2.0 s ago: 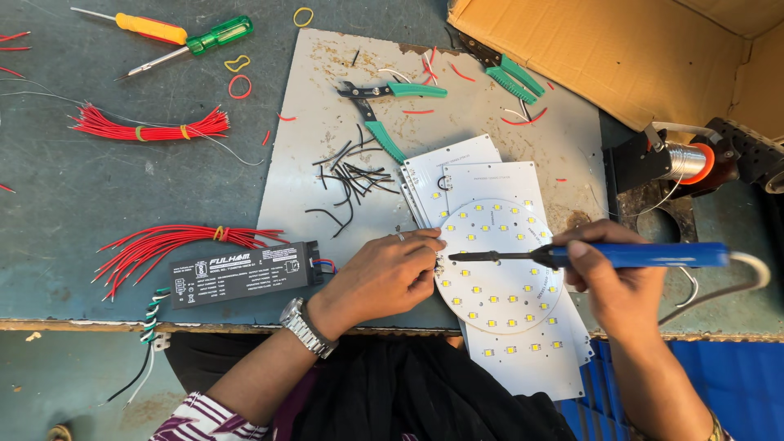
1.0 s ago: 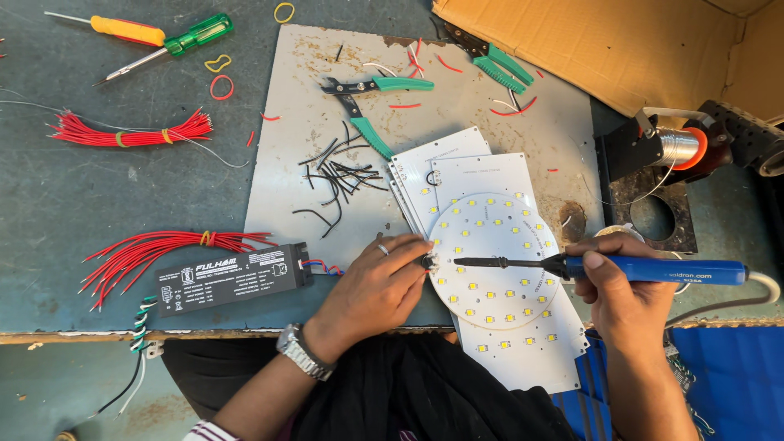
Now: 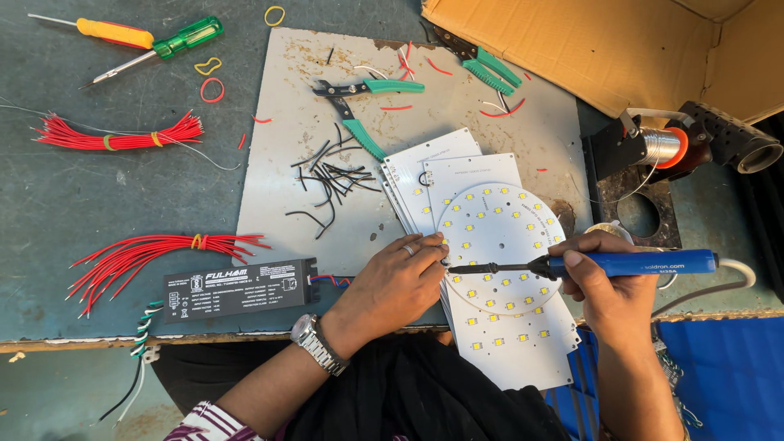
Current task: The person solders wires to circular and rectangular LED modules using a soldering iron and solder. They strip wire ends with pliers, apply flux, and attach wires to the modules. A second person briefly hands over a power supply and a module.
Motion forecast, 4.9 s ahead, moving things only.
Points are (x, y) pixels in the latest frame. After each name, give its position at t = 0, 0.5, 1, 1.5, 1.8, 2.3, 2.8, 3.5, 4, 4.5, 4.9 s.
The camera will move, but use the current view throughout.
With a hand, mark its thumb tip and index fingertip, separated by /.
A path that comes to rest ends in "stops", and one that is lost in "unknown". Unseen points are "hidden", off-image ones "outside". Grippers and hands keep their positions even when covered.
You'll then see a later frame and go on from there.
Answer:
blue soldering iron: (586, 265) (581, 266) (603, 267) (610, 276) (603, 277) (593, 279) (581, 296) (603, 290) (602, 282) (581, 271) (576, 271)
right hand: (571, 256)/(562, 253) (561, 259)/(552, 256) (591, 257)/(580, 252) (602, 265)/(590, 262) (591, 267)/(578, 262) (579, 269)/(568, 266) (549, 288)/(545, 281) (572, 279)/(568, 270) (573, 274)/(568, 265) (550, 264)/(545, 256) (545, 265)/(541, 258)

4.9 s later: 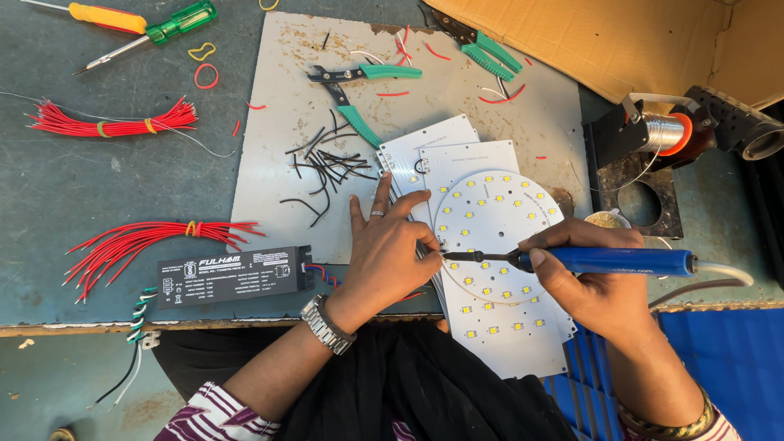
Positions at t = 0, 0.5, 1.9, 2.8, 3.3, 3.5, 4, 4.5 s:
blue soldering iron: (567, 260) (590, 257) (640, 254) (604, 260) (609, 266) (563, 260) (550, 246) (519, 274)
round white LED module: (497, 236) (497, 236) (497, 236) (518, 226) (305, 23) (309, 21) (288, 17) (288, 17)
stack of rectangular white LED modules: (507, 321) (507, 321) (507, 321) (507, 321) (507, 321) (507, 321) (475, 242) (465, 231)
left hand: (434, 262)/(431, 261) (438, 262)/(434, 260) (441, 254)/(441, 243) (509, 168)/(512, 153) (276, 5)/(273, 0) (288, 0)/outside (389, 317)/(392, 281) (387, 287)/(379, 283)
right hand: (535, 253)/(532, 247) (558, 250)/(554, 244) (628, 275)/(632, 243) (541, 293)/(591, 259) (544, 301)/(595, 265) (518, 306)/(556, 258) (504, 305)/(539, 255) (465, 332)/(503, 276)

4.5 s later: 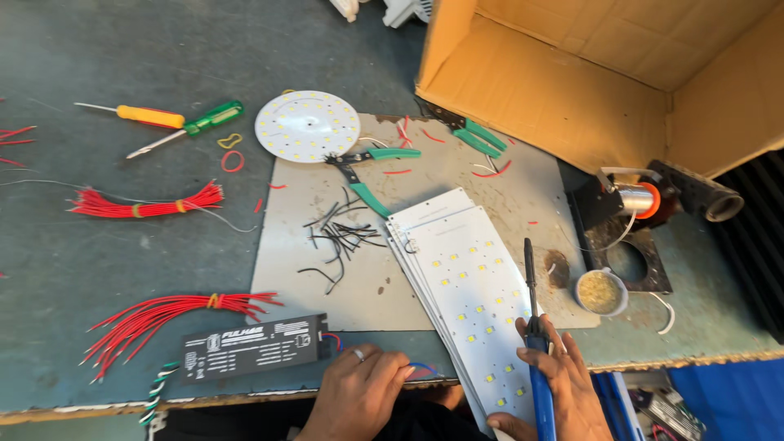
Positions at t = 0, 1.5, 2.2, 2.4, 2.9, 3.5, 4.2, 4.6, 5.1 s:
blue soldering iron: (537, 349) (626, 353) (639, 294) (619, 297) (654, 306) (568, 252) (547, 238) outside outside
black Fulham power supply with wires: (254, 348) (256, 356) (242, 354) (239, 355) (255, 355) (253, 354) (252, 352) (251, 353) (238, 370)
left hand: (410, 369)/(401, 365) (411, 274)/(405, 276) (406, 273)/(400, 273) (406, 274)/(398, 274) (414, 268)/(407, 261) (410, 272)/(402, 267) (409, 271)/(405, 254) (398, 278)/(396, 267) (402, 304)/(402, 290)
right hand: (489, 415)/(522, 352) (599, 381)/(612, 342) (670, 316)/(660, 303) (649, 296)/(633, 297) (674, 303)/(660, 306) (540, 243)/(535, 239) (522, 235)/(518, 232) outside outside

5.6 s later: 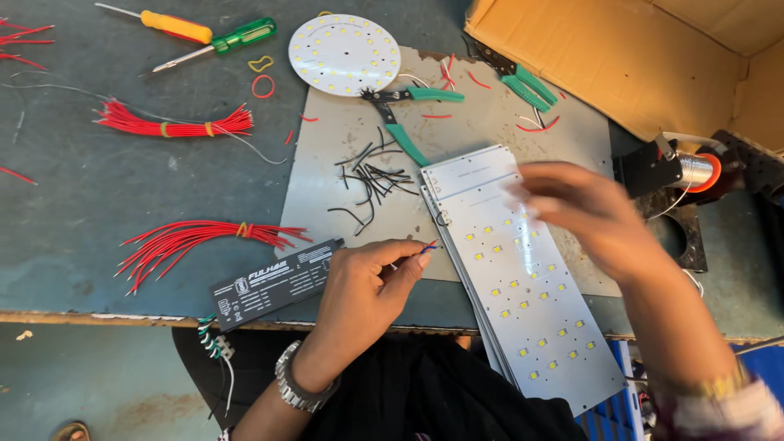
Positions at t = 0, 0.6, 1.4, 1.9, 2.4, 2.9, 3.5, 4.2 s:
green-handled wire stripper pliers: (397, 108) (413, 92) (448, 268) (432, 283) (437, 292) (437, 293) (434, 293) (470, 268)
black Fulham power supply with wires: (277, 284) (267, 282) (263, 279) (261, 279) stops
left hand: (424, 259)/(424, 250) (379, 275)/(377, 266) (375, 257)/(377, 256) (371, 262)/(374, 263) (374, 271)/(376, 265) (378, 269)/(378, 266) (375, 270)/(376, 265) (398, 251)/(401, 243)
right hand: (541, 206)/(530, 170) (425, 130)/(399, 67) (494, 322)/(425, 258) (475, 332)/(407, 276) (468, 339)/(409, 275) (465, 342)/(413, 285) (460, 344)/(403, 290) (506, 328)/(436, 264)

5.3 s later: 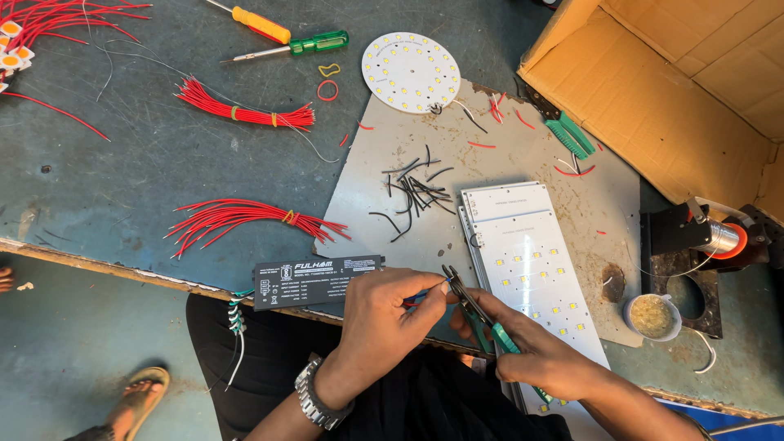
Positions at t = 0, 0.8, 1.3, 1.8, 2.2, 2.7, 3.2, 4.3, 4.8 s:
green-handled wire stripper pliers: (483, 318) (566, 222) (605, 192) stops
small round flux cup: (653, 317) (653, 317) (653, 317) (655, 328) (650, 309) (507, 315) (500, 319) (516, 317) (518, 314)
black Fulham power supply with wires: (317, 282) (317, 285) (330, 289) (395, 284) (358, 284) (344, 283) stops
left hand: (442, 290)/(442, 285) (446, 286)/(449, 278) (472, 310)/(471, 297) (478, 306)/(480, 294) (471, 310)/(464, 309) (462, 322)/(452, 315) (464, 324)/(453, 317) (486, 318)/(474, 314) (485, 313)/(473, 309)
right hand: (508, 372)/(454, 302) (558, 261)/(558, 200) (581, 199)/(616, 152) (617, 351)/(692, 306) (615, 329)/(722, 290) (490, 351)/(551, 276) (486, 355)/(536, 283) (500, 348)/(547, 285) (500, 344)/(549, 280)

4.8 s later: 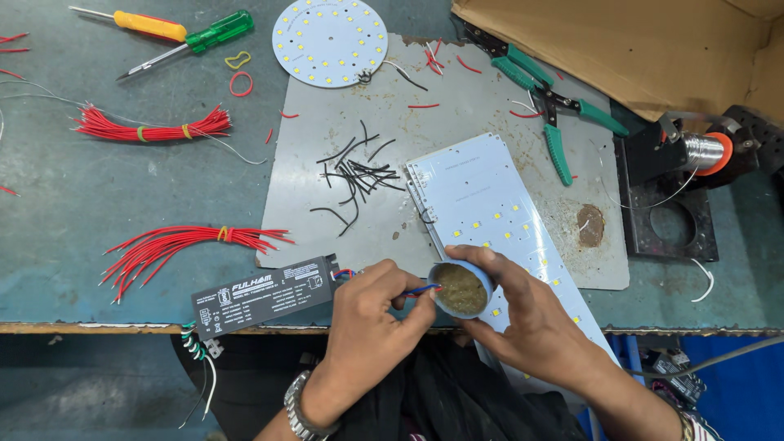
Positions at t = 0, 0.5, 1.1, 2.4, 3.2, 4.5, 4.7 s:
blue soldering iron: hidden hidden hidden outside (772, 214) (700, 178) (709, 185)
small round flux cup: (461, 289) (481, 296) (612, 228) (606, 235) stops
left hand: (429, 294)/(417, 291) (435, 293)/(425, 292) (422, 235)/(416, 232) (415, 230)/(407, 233) (416, 231)/(406, 230) (418, 226)/(414, 215) (418, 226)/(414, 209)
right hand: (457, 320)/(480, 249) (470, 328)/(516, 246) (582, 254)/(683, 178) outside (756, 200)/(762, 207) (707, 163)/(709, 173) (745, 182)/(732, 190)

